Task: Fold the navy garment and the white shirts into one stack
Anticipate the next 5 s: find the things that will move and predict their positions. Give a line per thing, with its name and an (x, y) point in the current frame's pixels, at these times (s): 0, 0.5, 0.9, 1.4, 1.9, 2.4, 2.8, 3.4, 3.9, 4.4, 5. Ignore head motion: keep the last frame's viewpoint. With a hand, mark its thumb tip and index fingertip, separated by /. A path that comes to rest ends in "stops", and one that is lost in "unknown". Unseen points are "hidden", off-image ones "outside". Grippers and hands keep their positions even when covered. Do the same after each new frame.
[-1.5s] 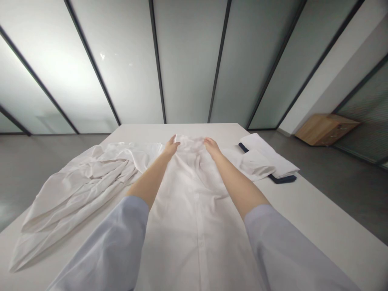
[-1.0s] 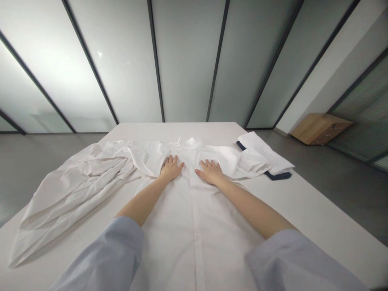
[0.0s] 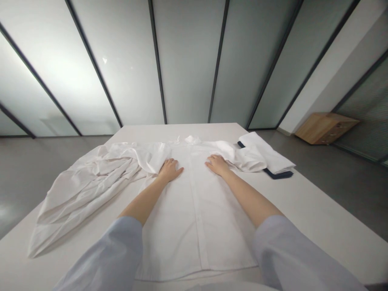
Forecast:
left hand: (182, 168)/(177, 162) (180, 173)/(177, 166) (177, 176)/(176, 169) (178, 176)/(177, 169) (177, 176)/(176, 169) (177, 176)/(176, 169) (177, 176)/(176, 169) (177, 176)/(176, 169) (177, 176)/(177, 168) (178, 171)/(176, 162) (173, 167)/(168, 172)
right hand: (206, 163)/(207, 160) (206, 170)/(205, 165) (208, 172)/(206, 167) (208, 172)/(206, 167) (208, 172)/(206, 167) (214, 165)/(211, 163) (245, 158)/(245, 157) unknown

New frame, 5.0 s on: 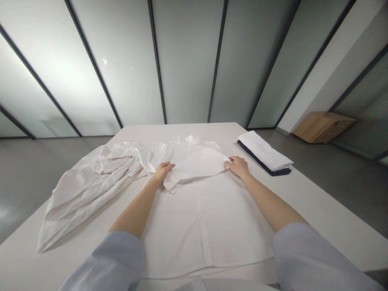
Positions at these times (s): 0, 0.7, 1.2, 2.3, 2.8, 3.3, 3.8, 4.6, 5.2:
left hand: (175, 165)/(170, 170) (173, 168)/(173, 161) (163, 162)/(163, 155) (170, 171)/(174, 164) (176, 162)/(177, 162) (172, 169)/(178, 162) (178, 185)/(185, 170) (191, 176)/(188, 169) (190, 180)/(186, 167)
right hand: (227, 161)/(229, 160) (225, 170)/(223, 158) (222, 167)/(221, 160) (234, 157)/(232, 154) (222, 160)/(220, 153) (201, 174)/(195, 171) (200, 184)/(192, 179) (198, 175)/(199, 166) (213, 157)/(217, 153)

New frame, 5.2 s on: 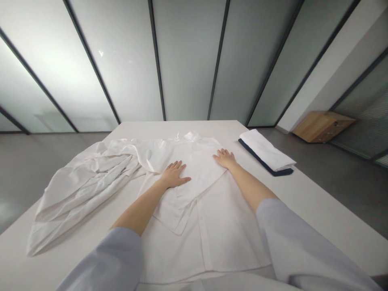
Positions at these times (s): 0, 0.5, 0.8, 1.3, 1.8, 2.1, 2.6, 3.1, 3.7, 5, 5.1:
left hand: (190, 179)/(185, 166) (190, 179)/(186, 166) (190, 176)/(186, 164) (177, 166)/(178, 164) (160, 159)/(154, 152) (162, 160)/(158, 152) (181, 170)/(180, 169) (185, 176)/(179, 177) (179, 168)/(179, 161) (175, 172)/(180, 166) (174, 171)/(179, 166)
right hand: (214, 156)/(218, 151) (210, 156)/(210, 152) (199, 173)/(200, 164) (201, 173)/(201, 165) (201, 173)/(201, 165) (201, 173)/(201, 166) (200, 171)/(201, 165) (167, 162)/(166, 163) (193, 156)/(193, 148) unknown

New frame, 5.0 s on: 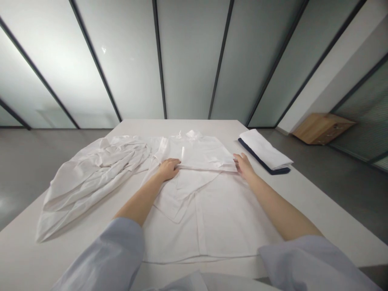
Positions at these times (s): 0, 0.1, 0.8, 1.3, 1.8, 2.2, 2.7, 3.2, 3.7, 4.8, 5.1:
white button-up shirt: (196, 189) (196, 190) (195, 190) (194, 189) (195, 196) (196, 199) (197, 199) (198, 201) (198, 221) (194, 212) (194, 213)
left hand: (176, 169)/(181, 163) (175, 168)/(180, 163) (158, 161)/(164, 154) (175, 163)/(174, 155) (176, 170)/(175, 162) (163, 151)/(162, 145) (171, 153)/(169, 145) (182, 162)/(179, 154) (179, 172)/(176, 160) (176, 152)/(180, 152) (177, 153)/(177, 150)

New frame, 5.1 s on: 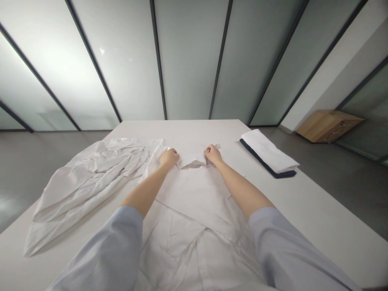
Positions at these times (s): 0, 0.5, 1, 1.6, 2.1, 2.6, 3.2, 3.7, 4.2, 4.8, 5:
white button-up shirt: (194, 218) (194, 219) (193, 219) (192, 218) (192, 218) (193, 218) (192, 206) (195, 184) (193, 167) stops
right hand: (205, 152)/(205, 151) (204, 154)/(206, 149) (204, 154)/(205, 150) (204, 154)/(205, 151) (204, 154)/(205, 151) (198, 156)/(202, 151) (200, 159)/(202, 152) (197, 161)/(202, 154) (194, 166)/(198, 158) (199, 168)/(200, 161) (205, 177)/(203, 170)

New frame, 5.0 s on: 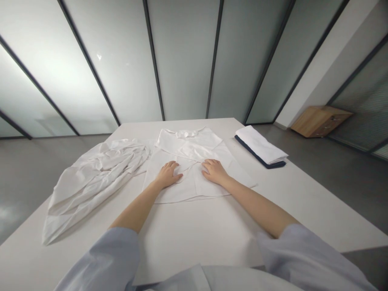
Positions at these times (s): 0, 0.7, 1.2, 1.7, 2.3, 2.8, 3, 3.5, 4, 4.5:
white button-up shirt: (192, 159) (192, 159) (192, 159) (192, 159) (192, 159) (192, 159) (192, 156) (192, 156) (192, 155) (191, 151)
left hand: (181, 175)/(179, 165) (181, 175)/(179, 168) (181, 174)/(179, 167) (181, 175)/(179, 167) (181, 174)/(180, 175) (185, 175)/(180, 176) (187, 177)/(183, 169) (191, 194)/(192, 174) (183, 180)/(189, 176) (168, 168)/(172, 165)
right hand: (203, 171)/(201, 165) (205, 174)/(203, 168) (205, 174)/(203, 169) (205, 174)/(203, 169) (206, 173)/(206, 174) (201, 176)/(203, 171) (201, 175)/(203, 168) (202, 175)/(202, 170) (200, 184)/(198, 173) (219, 166)/(213, 158)

